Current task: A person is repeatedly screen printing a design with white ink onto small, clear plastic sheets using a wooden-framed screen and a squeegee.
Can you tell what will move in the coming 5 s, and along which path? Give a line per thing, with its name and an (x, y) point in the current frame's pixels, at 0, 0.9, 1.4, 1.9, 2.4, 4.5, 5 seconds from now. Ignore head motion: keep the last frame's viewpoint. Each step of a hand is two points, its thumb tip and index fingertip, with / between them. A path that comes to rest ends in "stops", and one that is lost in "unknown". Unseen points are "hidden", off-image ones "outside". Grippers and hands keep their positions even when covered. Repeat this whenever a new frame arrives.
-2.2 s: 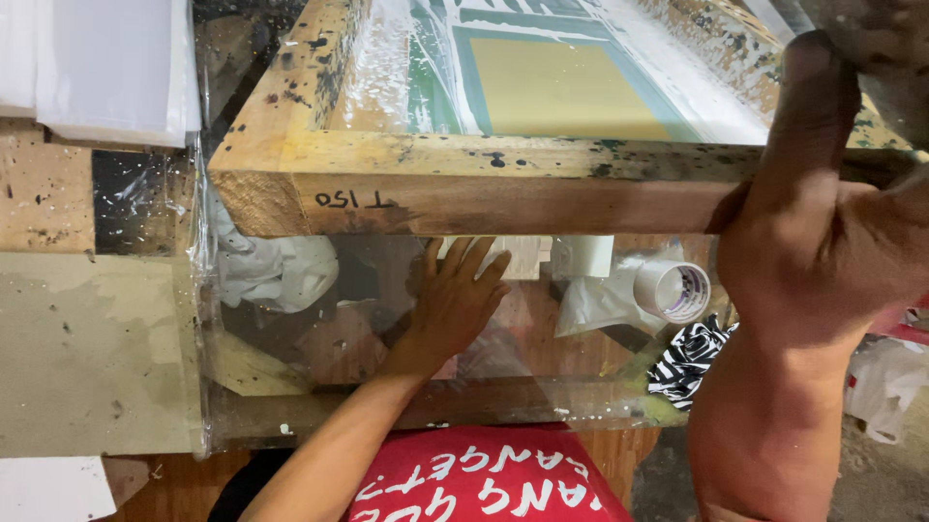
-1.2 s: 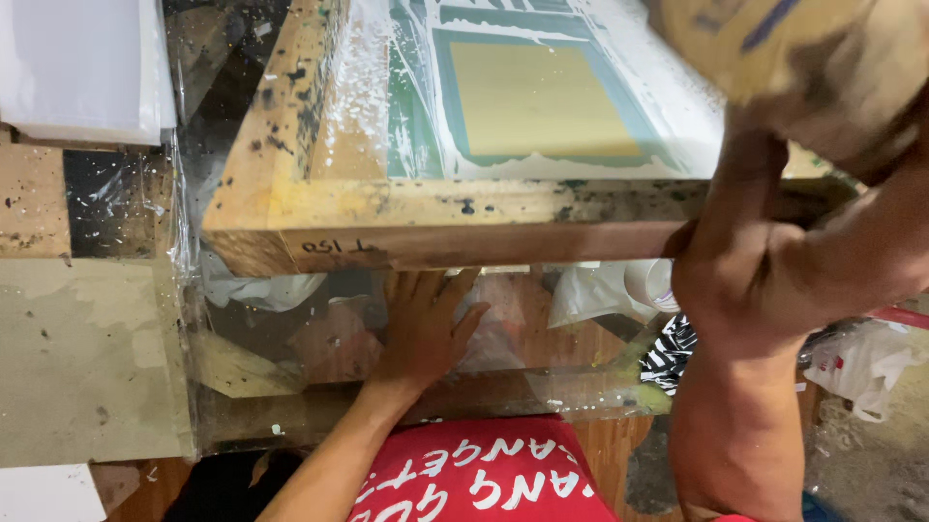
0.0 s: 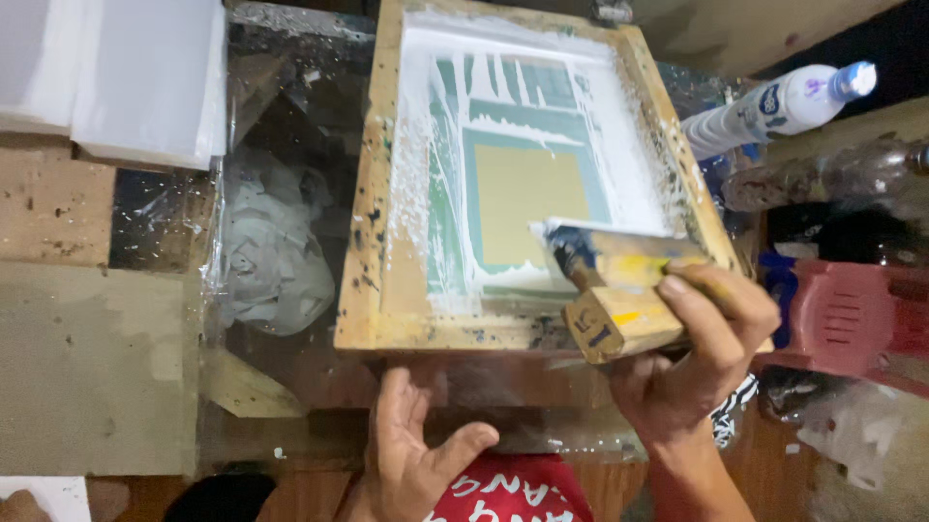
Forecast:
wooden-framed printing screen: (523, 181) (500, 197) (501, 197) (498, 197) (499, 196) hidden (534, 77)
wooden squeegee: (624, 283) (492, 106) (508, 322) (496, 187) (491, 270) hidden hidden
left hand: (480, 431)/(427, 382) (462, 416)/(437, 392) (460, 408)/(433, 397) (456, 402)/(438, 389) (442, 373)/(439, 364) (464, 178)/(464, 156) (476, 185)/(471, 181)
right hand: (631, 346)/(681, 295) (523, 137)/(500, 101) (547, 355)/(514, 310) (528, 207)/(504, 171) (525, 294)/(499, 244) unknown

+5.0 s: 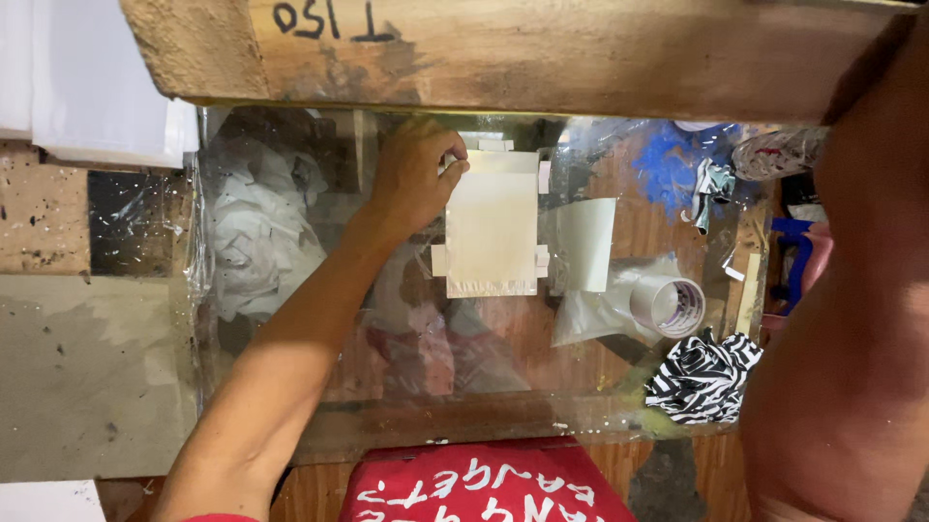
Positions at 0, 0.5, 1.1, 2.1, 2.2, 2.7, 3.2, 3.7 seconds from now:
wooden-framed printing screen: (523, 51) (521, 74) (515, 140) (490, 182) stops
wooden squeegee: hidden hidden (752, 128) (481, 3) (475, 14) (489, 266) (490, 302) (481, 268)
small clear plastic sheet: (492, 225) (494, 236) (141, 365) (141, 365) hidden hidden hidden hidden
left hand: (466, 174)/(459, 170) (462, 182)/(464, 186) (52, 349)/outside (458, 390)/(436, 352) (459, 403)/(436, 371) (459, 410)/(445, 379) (444, 366)/(441, 361) (443, 366)/(445, 368)

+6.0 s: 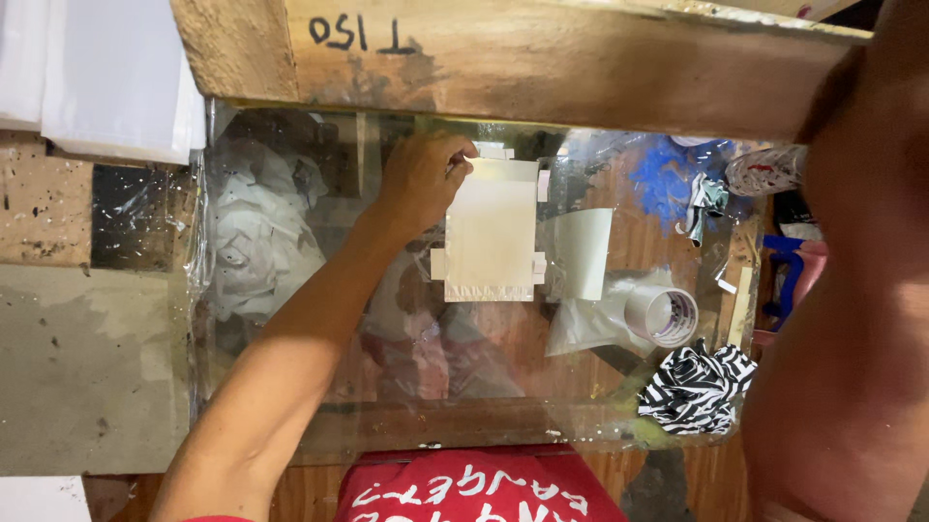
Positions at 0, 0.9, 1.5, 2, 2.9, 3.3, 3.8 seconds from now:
wooden-framed printing screen: hidden (548, 80) (489, 188) (499, 195) (489, 191) stops
wooden squeegee: hidden hidden (582, 298) (474, 328) (487, 189) (477, 301) (475, 250)
small clear plastic sheet: (491, 232) (319, 300) (196, 327) (196, 327) hidden hidden hidden
left hand: (469, 175)/(474, 167) (244, 255)/(254, 244) (439, 432)/(407, 403) (454, 426)/(413, 403) (450, 413)/(419, 381) (427, 377)/(422, 370) (429, 372)/(424, 364)

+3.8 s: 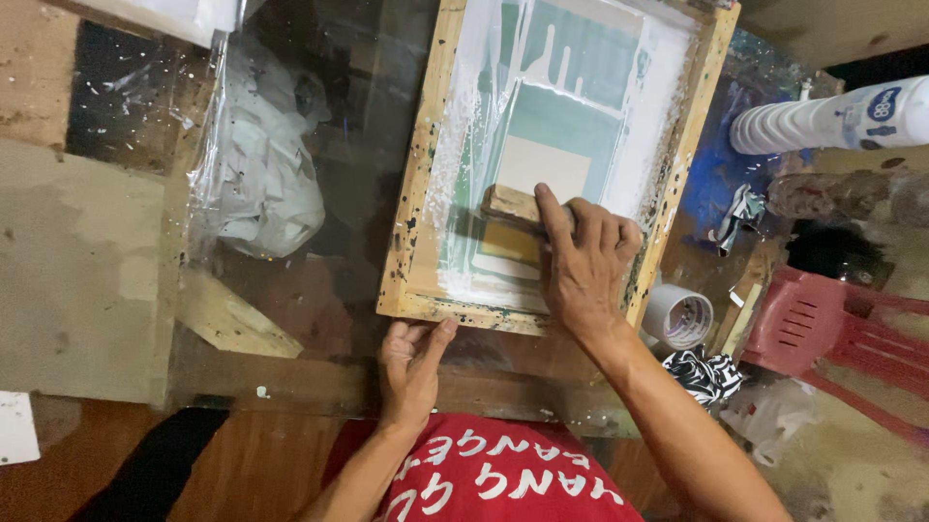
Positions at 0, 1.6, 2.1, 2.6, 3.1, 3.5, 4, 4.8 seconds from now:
wooden-framed printing screen: (552, 148) outside outside outside outside (913, 29) (690, 144) (565, 143)
wooden squeegee: (531, 212) hidden hidden hidden hidden hidden (774, 306) (572, 121)
small clear plastic sheet: hidden (542, 196) (548, 198) (566, 201) (612, 241) (365, 256) (217, 285) (217, 285)
left hand: (450, 332)/(442, 322) (511, 134)/(513, 118) (521, 122)/(528, 114) (542, 135)/(540, 135) (558, 195)/(554, 197) (233, 200)/(240, 189) (476, 405)/(410, 328) (489, 386)/(435, 361)
right hand: (548, 247)/(546, 200) outside outside outside outside outside (797, 381)/(879, 320) (607, 153)/(595, 96)

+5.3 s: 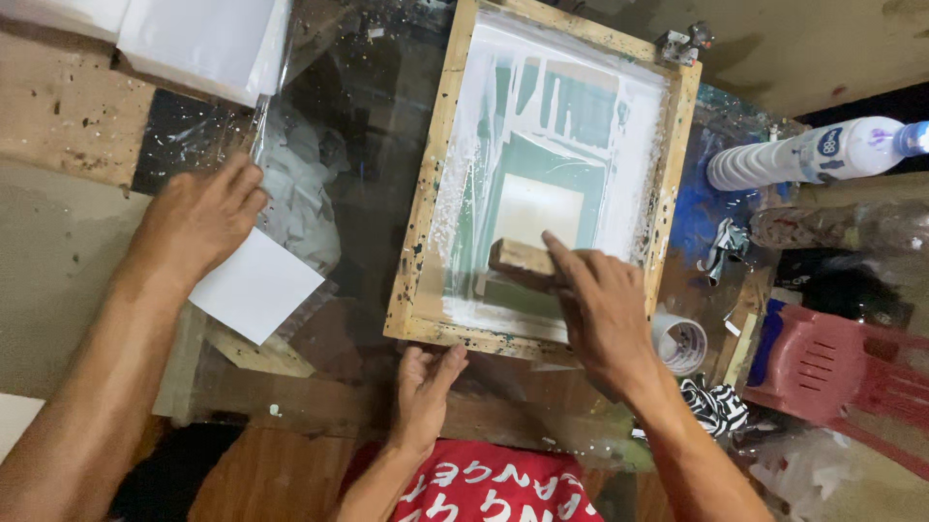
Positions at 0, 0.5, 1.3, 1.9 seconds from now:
wooden squeegee: (537, 265) (525, 265) (565, 163) (524, 267)
right hand: (562, 300)/(553, 244) (546, 295)/(530, 252) (577, 207)/(597, 141) (553, 301)/(536, 254)

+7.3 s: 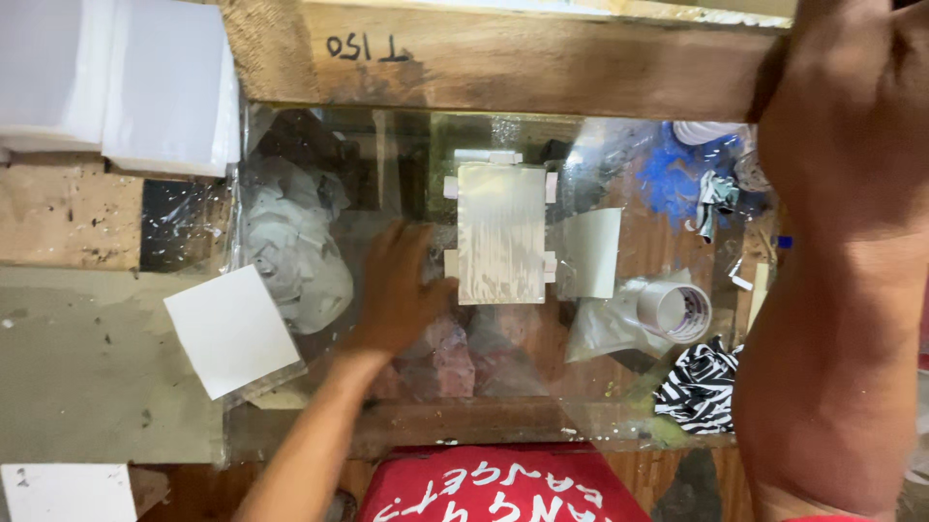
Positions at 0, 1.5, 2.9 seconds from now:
wooden-framed printing screen: (544, 55) (554, 87) (502, 188)
wooden squeegee: hidden (862, 32) (491, 135)
left hand: (455, 289)/(435, 236) (492, 307)/(462, 241) (478, 422)/(438, 394)
right hand: (850, 48)/(844, 62) (781, 26)/(836, 8) (527, 158)/(495, 124)

